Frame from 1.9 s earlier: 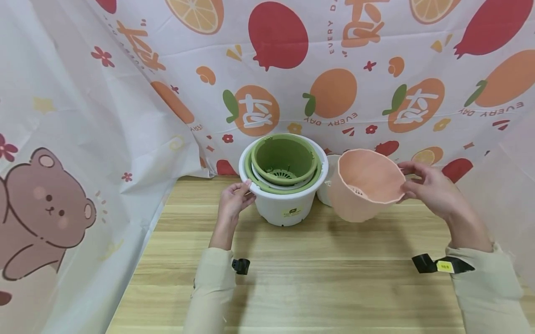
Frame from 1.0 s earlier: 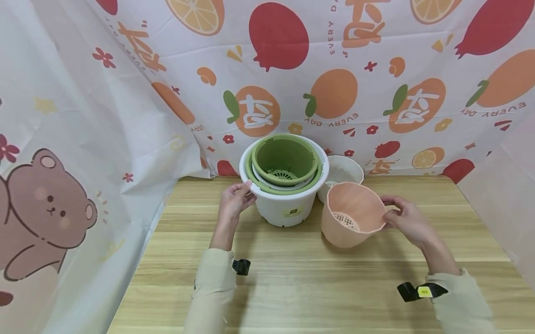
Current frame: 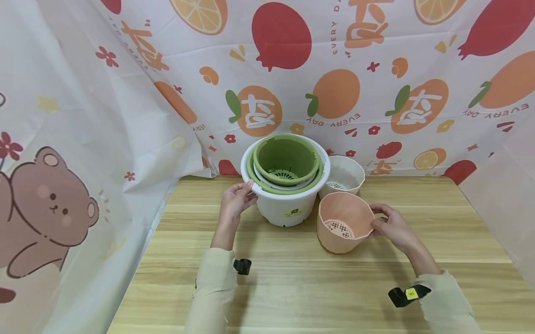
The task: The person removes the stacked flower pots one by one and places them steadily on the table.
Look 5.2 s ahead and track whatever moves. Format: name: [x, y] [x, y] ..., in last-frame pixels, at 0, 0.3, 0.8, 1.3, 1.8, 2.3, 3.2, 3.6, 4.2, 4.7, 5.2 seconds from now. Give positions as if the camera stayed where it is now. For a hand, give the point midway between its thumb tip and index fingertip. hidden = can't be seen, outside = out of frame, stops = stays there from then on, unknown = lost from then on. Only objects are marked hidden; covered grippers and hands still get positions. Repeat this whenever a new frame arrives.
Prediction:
right hand: [357, 215] [355, 214] [355, 215] [355, 215] [354, 215] [356, 212] [352, 205] [349, 200] [343, 194] [339, 192] [336, 188]

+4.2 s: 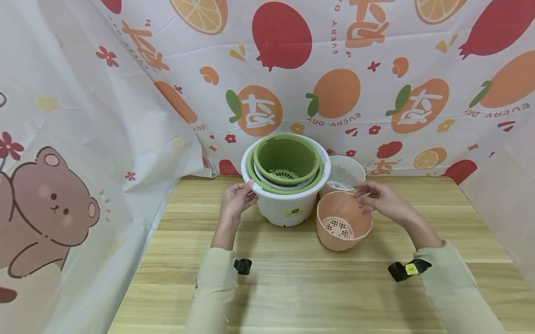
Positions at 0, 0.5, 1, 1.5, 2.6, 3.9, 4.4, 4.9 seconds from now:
right hand: [343, 194] [340, 192] [337, 188] [331, 182] [320, 175] [310, 162] [305, 161] [303, 162]

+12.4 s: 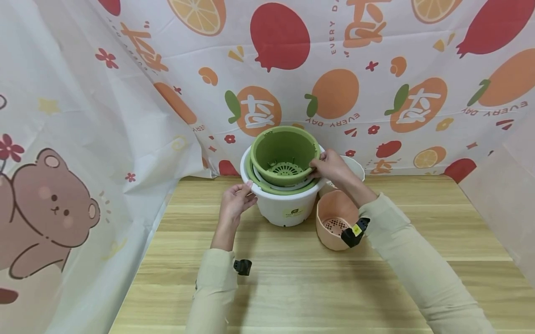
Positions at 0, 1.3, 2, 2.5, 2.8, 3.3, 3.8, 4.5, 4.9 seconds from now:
small green flower pot: [285, 157] [285, 157] [285, 154] [285, 151] [286, 149] [289, 145] [291, 142] [299, 140] [306, 139]
right hand: [300, 167] [297, 167] [299, 162] [300, 158] [301, 156] [307, 151] [311, 146] [321, 140] [327, 140]

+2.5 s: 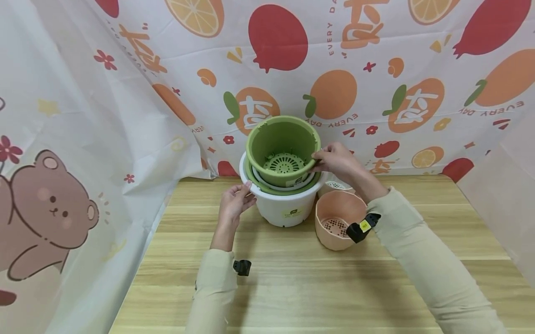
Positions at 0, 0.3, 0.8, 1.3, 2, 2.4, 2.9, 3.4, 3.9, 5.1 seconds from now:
small green flower pot: [283, 151] [285, 149] [288, 145] [290, 143] [298, 141] [304, 140] [312, 140] [327, 140] [344, 141] [384, 143]
right hand: [298, 158] [300, 156] [305, 151] [310, 146] [319, 140] [325, 141] [334, 140] [352, 139] [367, 139] [412, 144]

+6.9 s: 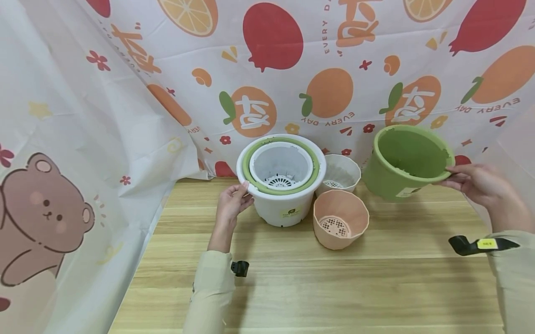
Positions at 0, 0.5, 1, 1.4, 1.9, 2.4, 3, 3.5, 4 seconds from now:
small green flower pot: [408, 162] [401, 171] [395, 179] [394, 181] [390, 182] stops

